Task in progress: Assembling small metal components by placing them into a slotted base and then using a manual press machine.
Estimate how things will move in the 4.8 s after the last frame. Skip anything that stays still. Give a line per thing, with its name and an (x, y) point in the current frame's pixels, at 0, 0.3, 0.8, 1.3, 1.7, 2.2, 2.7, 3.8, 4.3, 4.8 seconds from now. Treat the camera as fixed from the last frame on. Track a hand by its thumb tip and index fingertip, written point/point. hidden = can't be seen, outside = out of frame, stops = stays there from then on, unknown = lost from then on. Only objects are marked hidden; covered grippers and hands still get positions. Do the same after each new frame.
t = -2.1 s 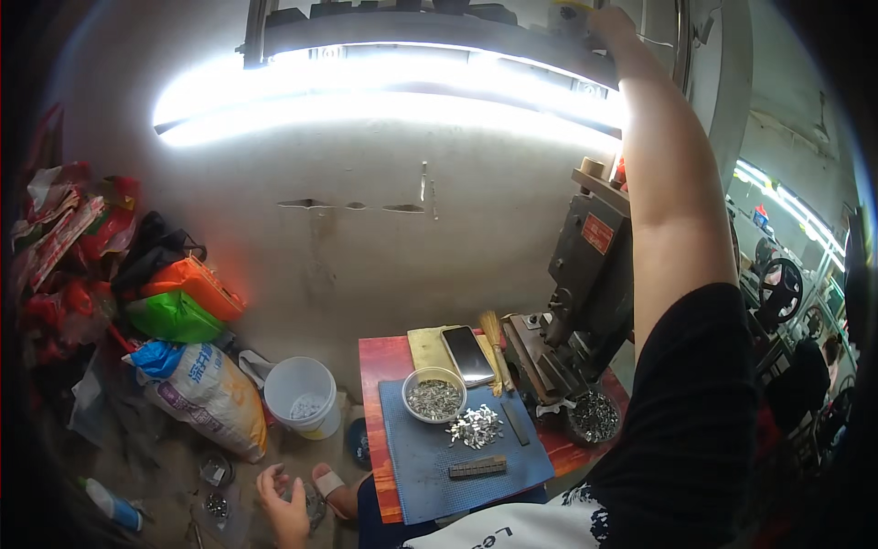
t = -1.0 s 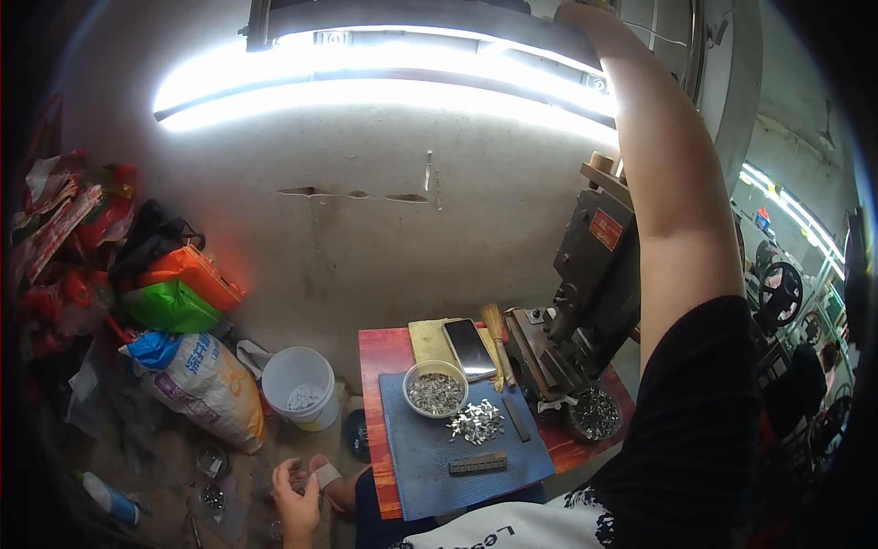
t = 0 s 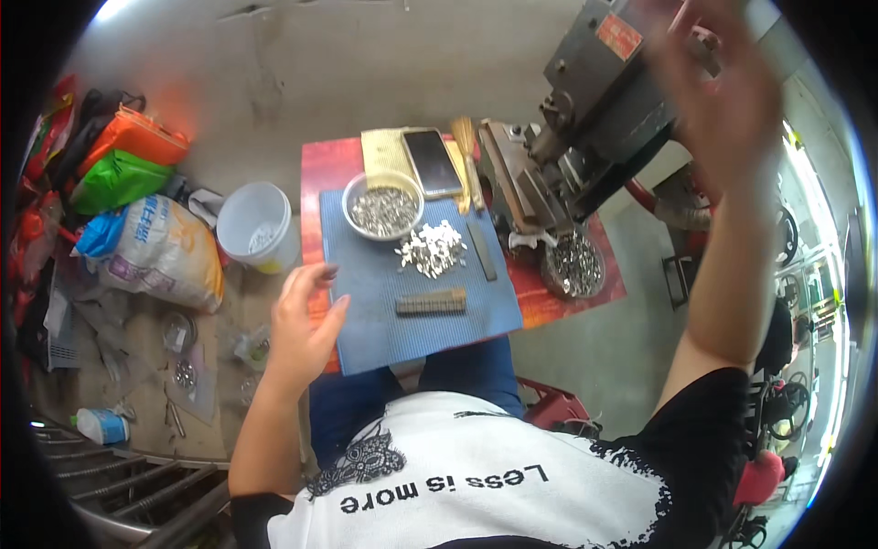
left hand: (345, 301)/(331, 268) (409, 327)/(400, 296) (391, 286)/(386, 268) (396, 276)/(391, 270) (404, 312)/(400, 303) (422, 284)/(423, 278) (418, 271)/(417, 262) stops
right hand: (640, 76)/(629, 29) (487, 268)/(486, 257) (454, 269)/(457, 264) (466, 292)/(466, 281) (470, 306)/(469, 297) (464, 266)/(465, 258) (462, 308)/(461, 300) (458, 309)/(458, 299) (441, 281)/(441, 271) (449, 309)/(449, 298)

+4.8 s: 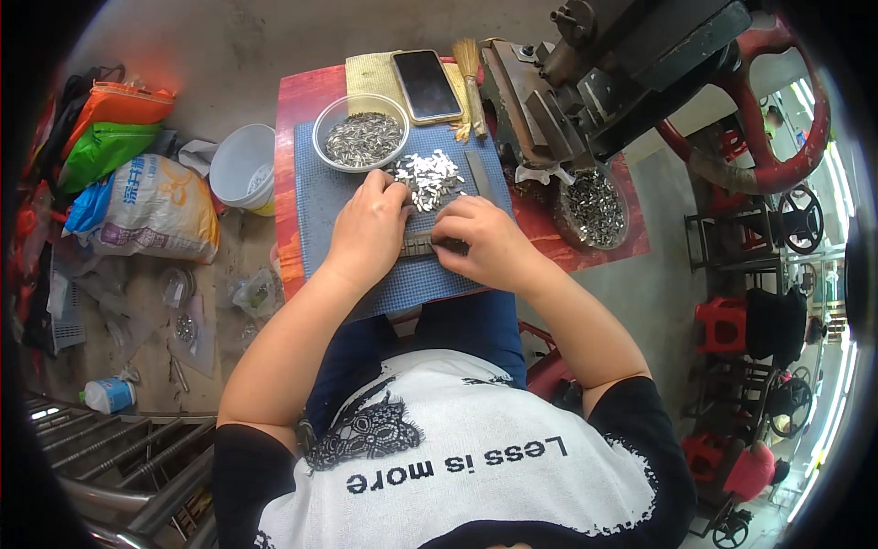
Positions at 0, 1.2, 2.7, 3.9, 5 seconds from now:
left hand: (406, 209)/(402, 201) (395, 241)/(395, 229) (378, 150)/(373, 132) (372, 140)/(373, 128) (365, 134)/(355, 128)
right hand: (440, 249)/(440, 237) (419, 211)/(419, 198) (453, 224)/(463, 225) (359, 127)/(374, 123) (363, 117)/(371, 119)

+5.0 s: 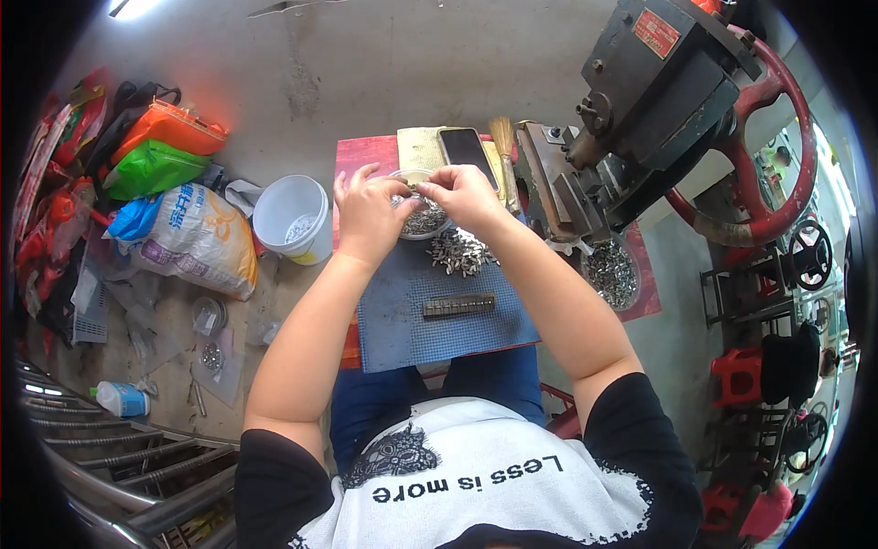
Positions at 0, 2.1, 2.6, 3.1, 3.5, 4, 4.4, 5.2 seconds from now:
dark slotted metal base bar: (458, 306) (437, 303) (443, 302) (444, 302) (444, 301) (444, 301) (449, 302) (455, 303)
left hand: (418, 204)/(408, 198) (435, 312)/(420, 302) stops
right hand: (416, 189)/(422, 190) (444, 298)/(448, 288) (454, 298)/(457, 286) (460, 299)/(462, 289) (461, 300)/(465, 289) (458, 297)/(463, 284) (474, 298)/(476, 287) (476, 267)/(481, 261)

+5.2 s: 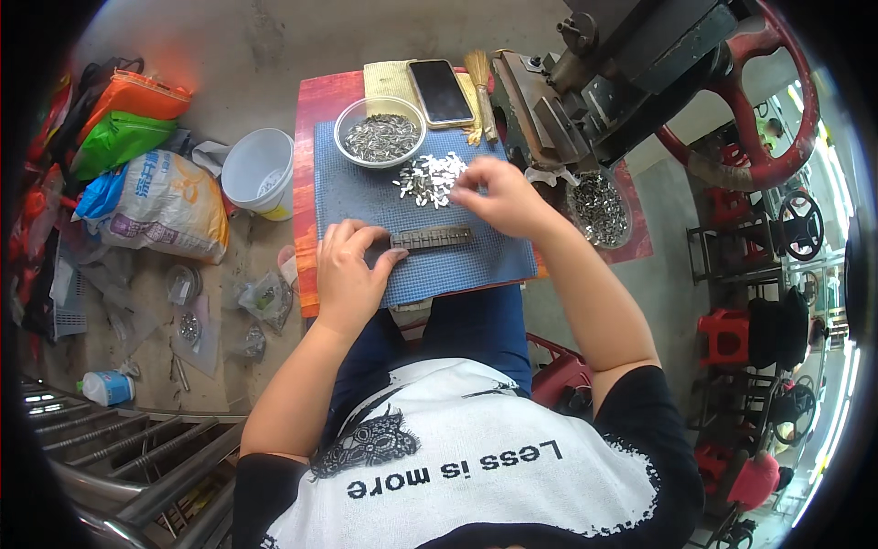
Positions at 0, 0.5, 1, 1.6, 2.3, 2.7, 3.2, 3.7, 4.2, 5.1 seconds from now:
dark slotted metal base bar: (429, 239) (433, 238) (427, 244) (425, 250) (550, 126) (549, 132) (551, 130) (547, 113) (540, 102) (552, 131)
flat grey metal strip: (489, 174) (490, 176) (429, 234) (426, 244) (563, 118) (563, 125) (566, 123) (560, 107) (552, 98) (566, 125)
red press handwheel: (739, 96) (739, 96) (739, 96) (739, 96) (739, 96) (739, 96) (739, 96) (743, 113) (745, 114) (743, 107)
left hand: (399, 251)/(383, 239) (405, 248)/(388, 236) (394, 237)/(390, 234) (401, 256)/(390, 239) (567, 165)/(534, 80) (570, 170)/(533, 83) (568, 170)/(526, 75) (564, 144)/(517, 55) (562, 133)/(519, 48) (568, 175)/(526, 70)
right hand: (451, 199)/(457, 193) (490, 197)/(506, 186) (459, 244)/(452, 223) (453, 258)/(450, 239) (566, 134)/(575, 130) (577, 121)/(573, 132) (673, 119)/(705, 135) (772, 146)/(791, 162) (751, 158)/(763, 161) (592, 134)/(595, 125)

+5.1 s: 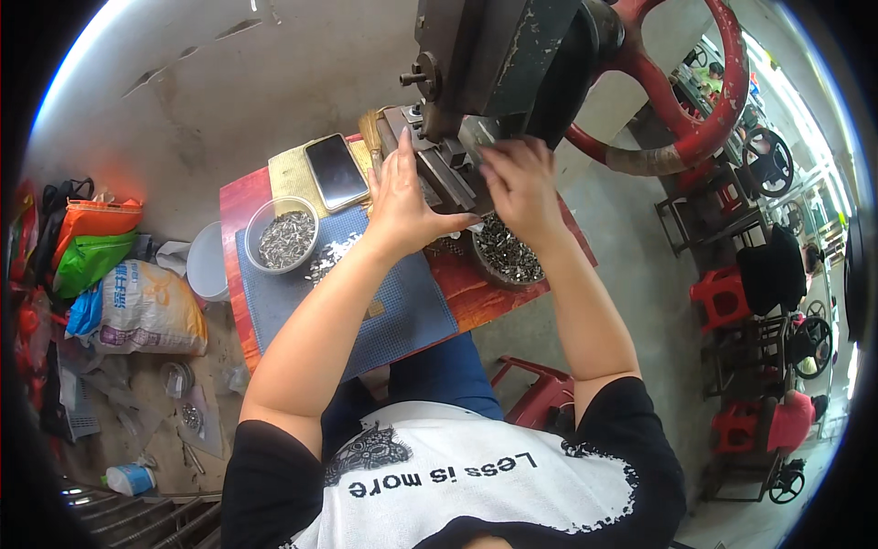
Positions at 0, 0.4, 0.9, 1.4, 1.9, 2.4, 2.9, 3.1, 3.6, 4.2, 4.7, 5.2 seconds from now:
dark slotted metal base bar: (447, 178) (456, 180) (537, 218) (470, 246) (357, 322) (366, 319) (359, 322) (357, 325) (352, 324) (360, 319) (356, 320) (352, 320)
flat grey metal strip: (449, 174) (457, 175) (479, 245) (384, 250) stops
left hand: (471, 220)/(400, 128) (471, 222)/(421, 123) (477, 264)/(448, 167) (380, 249)/(361, 212) (340, 335)/(328, 316) (348, 290)/(347, 279) (341, 289)/(334, 282) (321, 303)/(315, 295) (325, 330)/(321, 320) (340, 329)/(332, 315) (333, 289)/(330, 284) (328, 310)/(324, 305)
right hand: (484, 171)/(485, 159) (490, 173)/(496, 156) (532, 224)/(537, 220) (457, 264)/(455, 245) (378, 269)/(377, 259) (382, 277)/(381, 269) (389, 315)/(389, 307) (387, 276)/(387, 267) (379, 318)/(379, 307) (391, 265)/(394, 257) (374, 298)/(372, 286) (377, 316)/(377, 309)

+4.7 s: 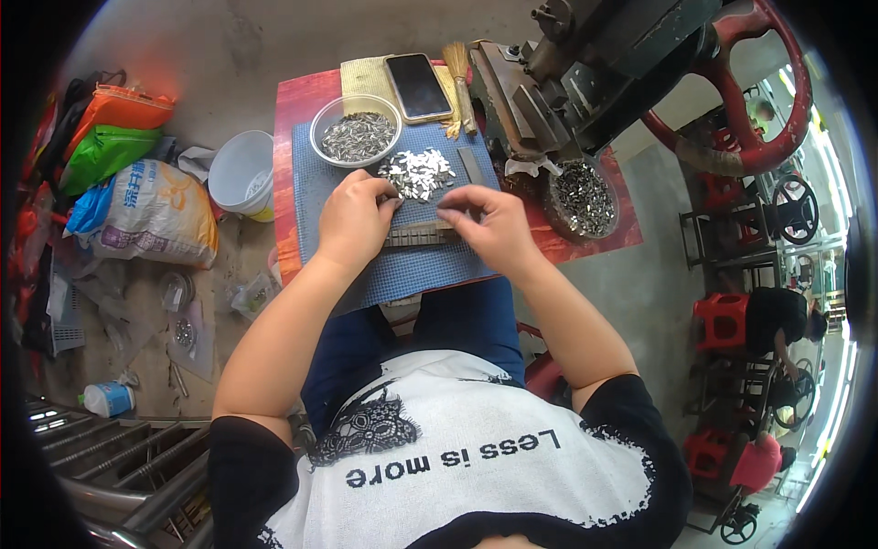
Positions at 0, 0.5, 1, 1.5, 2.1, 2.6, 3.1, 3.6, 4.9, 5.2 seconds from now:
left hand: (394, 202)/(390, 197) (389, 221)/(384, 215) (398, 238)/(393, 229) (399, 237)/(396, 224) (397, 201)/(394, 189) (395, 224)/(392, 220) (394, 237)/(390, 227) (394, 243)/(392, 228) (368, 148)/(371, 130) (369, 143)/(371, 129)
right hand: (442, 217)/(441, 206) (439, 238)/(440, 230) (429, 198)/(432, 189) (428, 236)/(425, 225) (435, 201)/(441, 196) (427, 240)/(430, 228) (426, 244)/(425, 234) (448, 236)/(446, 222) (445, 222)/(451, 189) (403, 124)/(408, 120)

